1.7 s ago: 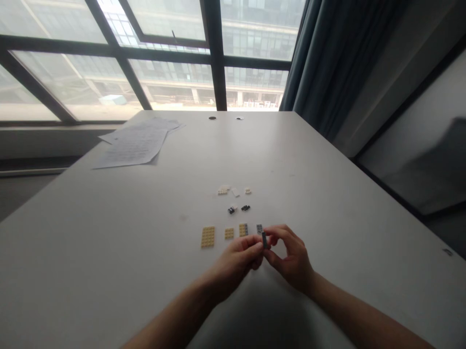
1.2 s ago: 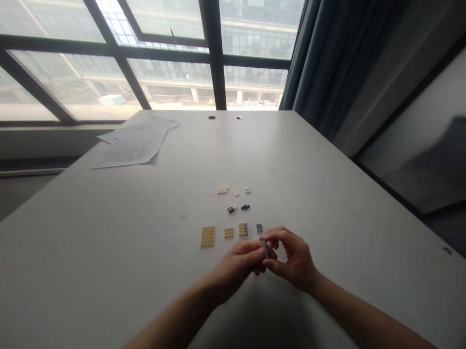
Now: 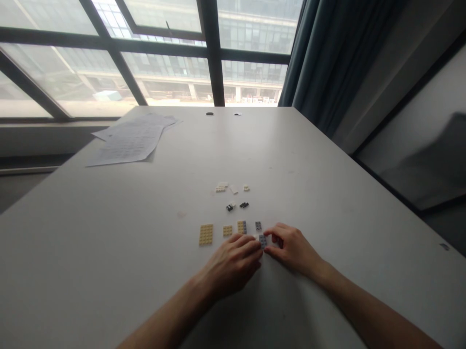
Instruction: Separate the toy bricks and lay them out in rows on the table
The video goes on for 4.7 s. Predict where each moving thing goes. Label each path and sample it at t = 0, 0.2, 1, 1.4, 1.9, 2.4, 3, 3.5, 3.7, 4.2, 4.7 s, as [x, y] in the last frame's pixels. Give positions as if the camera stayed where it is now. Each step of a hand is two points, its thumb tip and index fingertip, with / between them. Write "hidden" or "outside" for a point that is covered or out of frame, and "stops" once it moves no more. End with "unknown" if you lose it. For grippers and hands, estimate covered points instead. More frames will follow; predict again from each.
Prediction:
white studded plate: [221, 190] [221, 190] [221, 190] [220, 191] [260, 228] [267, 237] [268, 246] [265, 240] [263, 241] [258, 242] [253, 243]
left hand: [260, 261]/[265, 256] [259, 261]/[265, 257] [218, 196]/[218, 191] [219, 192]/[219, 192] [253, 225]/[252, 224] [264, 236]/[262, 236] [265, 239]/[265, 240] [257, 237]/[258, 236] [257, 238]/[259, 237] [263, 251]/[268, 238] [249, 250]/[251, 249]
right hand: [268, 247]/[264, 237] [267, 247]/[264, 237] [267, 240]/[264, 231] [268, 237]/[264, 230] [268, 244]/[271, 221] [267, 246]/[267, 227] [269, 248]/[266, 238] [267, 246]/[264, 246] [267, 245]/[266, 248] [267, 247]/[265, 254] [264, 248]/[261, 245]

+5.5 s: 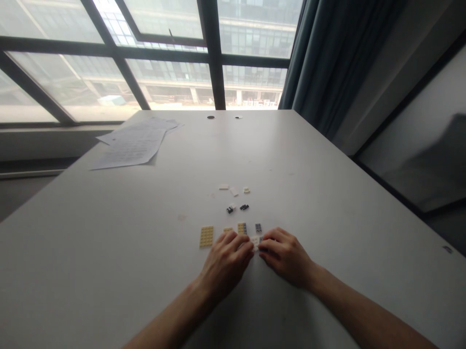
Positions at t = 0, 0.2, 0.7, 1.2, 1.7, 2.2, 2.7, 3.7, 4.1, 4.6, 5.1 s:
black square brick: [229, 209] [229, 209] [229, 209] [229, 209] [236, 211] [269, 238] [268, 241] [272, 237] [274, 224] [272, 225] [271, 226]
left hand: [252, 250]/[255, 250] [251, 251]/[255, 249] [250, 249]/[254, 246] [231, 214]/[231, 208] [237, 216]/[238, 214] [267, 238]/[270, 240] [268, 240]/[267, 240] [256, 230]/[257, 245] [248, 227]/[252, 243] [250, 231]/[252, 245] [245, 209]/[242, 204]
right hand: [263, 251]/[258, 249] [263, 251]/[258, 249] [264, 249]/[259, 246] [264, 249]/[260, 246] [265, 245]/[260, 238] [272, 245]/[270, 235] [272, 249]/[270, 240] [271, 243]/[272, 234] [273, 227]/[275, 224] [276, 228]/[274, 225] [273, 228]/[272, 226]

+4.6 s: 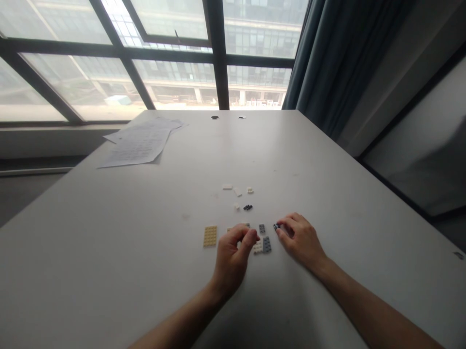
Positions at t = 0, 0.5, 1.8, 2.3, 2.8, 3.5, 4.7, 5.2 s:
small black axle piece: [250, 207] [250, 207] [264, 217] [277, 234] [276, 236] [278, 227] [256, 276] [251, 277]
small black axle piece: [246, 208] [246, 208] [246, 208] [246, 208] [246, 208] [245, 206] [243, 278] [246, 278]
left hand: [254, 231]/[256, 246] [249, 209]/[246, 204] [261, 215]/[265, 221] [274, 231]/[278, 242] [275, 236]/[275, 249] [246, 208]/[244, 209] [245, 280]/[245, 280] [236, 272]/[236, 265]
right hand: [280, 229]/[278, 226] [277, 229]/[275, 227] [278, 231]/[278, 220] [278, 239]/[277, 230] [282, 238]/[275, 234] [283, 230]/[277, 228] [257, 281]/[254, 279] [251, 287]/[247, 276]

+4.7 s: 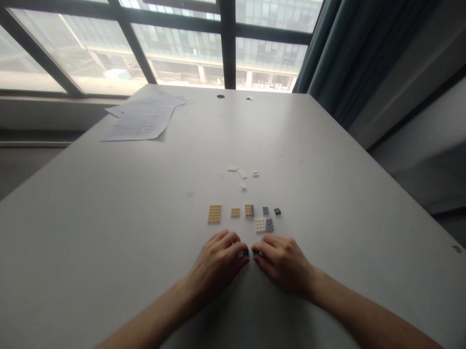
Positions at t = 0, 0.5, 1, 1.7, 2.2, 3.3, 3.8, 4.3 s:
small black axle piece: [256, 252] [252, 253] [287, 218] [283, 221] [280, 222] hidden [285, 223] [284, 221]
small black axle piece: [245, 253] [247, 253] [284, 218] [279, 223] [278, 223] hidden [278, 222] [278, 222]
left hand: [246, 256]/[246, 256] [238, 247]/[238, 242] [235, 246]/[237, 244] [235, 248]/[238, 246] [240, 252]/[246, 244] [260, 272]/[269, 237] [257, 267]/[267, 240] [252, 258]/[259, 244]
right hand: [257, 257]/[254, 255] [251, 261]/[248, 252] [286, 221]/[283, 219] [282, 228]/[279, 221] [282, 225]/[279, 220] [271, 236]/[266, 236] [292, 217]/[287, 213] [287, 225]/[283, 221]

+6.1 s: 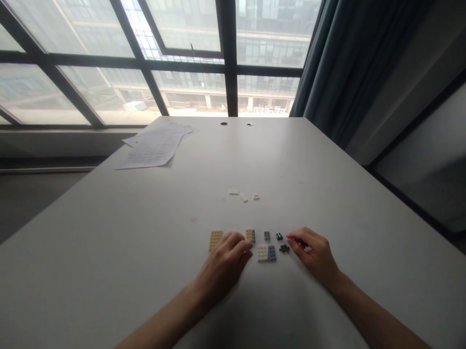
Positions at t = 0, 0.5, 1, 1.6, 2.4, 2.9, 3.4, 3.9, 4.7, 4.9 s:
smooth white tile: [234, 192] [234, 192] [234, 192] [237, 220] [244, 283] [250, 277] stops
smooth white tile: [244, 198] [244, 198] [244, 198] hidden hidden [255, 277] stops
white curved brick: [256, 197] [256, 197] [256, 197] [256, 197] [256, 197] [256, 197] [256, 197] [272, 201] [281, 284] [281, 284]
left hand: [249, 249]/[253, 249] [246, 256]/[243, 261] [231, 217]/[232, 210] [233, 195]/[234, 195] [237, 287]/[244, 282] [247, 284]/[247, 282] [243, 282]/[244, 278] [238, 277]/[241, 276] [214, 254]/[218, 232] [219, 248]/[223, 232]
right hand: [291, 241]/[288, 242] [293, 236]/[290, 237] [271, 218]/[266, 204] [245, 200]/[244, 195] [260, 291]/[255, 277] [259, 284]/[255, 271] [262, 203]/[259, 193] [272, 204]/[269, 202] [295, 265]/[288, 254] [298, 259]/[291, 250]

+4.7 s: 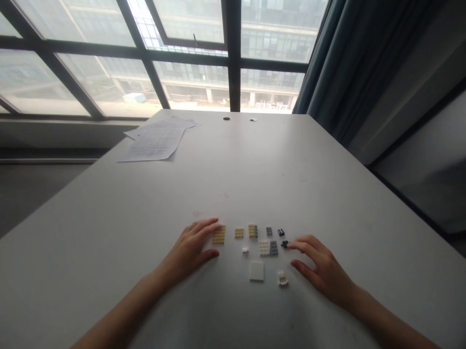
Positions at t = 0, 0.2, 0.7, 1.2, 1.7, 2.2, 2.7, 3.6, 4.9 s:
large tan plate: [218, 235] [219, 236] [231, 213] [291, 198] stops
small tan plate: [239, 233] [239, 233] [239, 233] [239, 233] [239, 233] [239, 233] [240, 234] [304, 198] [304, 199]
tan and grey brick: [253, 231] [253, 231] [253, 231] [253, 231] [253, 231] [253, 231] [253, 231] [253, 231] [278, 213]
left hand: [217, 248]/[220, 227] [221, 242]/[226, 227] [237, 218]/[238, 206] [292, 203]/[295, 196] [286, 195]/[286, 184] [214, 234]/[216, 229] [215, 236]/[219, 234] [217, 238]/[221, 232] [282, 220]/[283, 210]
right hand: [296, 261]/[290, 250] [300, 255]/[293, 246] [308, 242]/[304, 235] [307, 237]/[304, 232] [310, 236]/[306, 232] [252, 240]/[247, 226] [239, 238]/[239, 235] [305, 200]/[301, 196] [303, 212]/[300, 208]

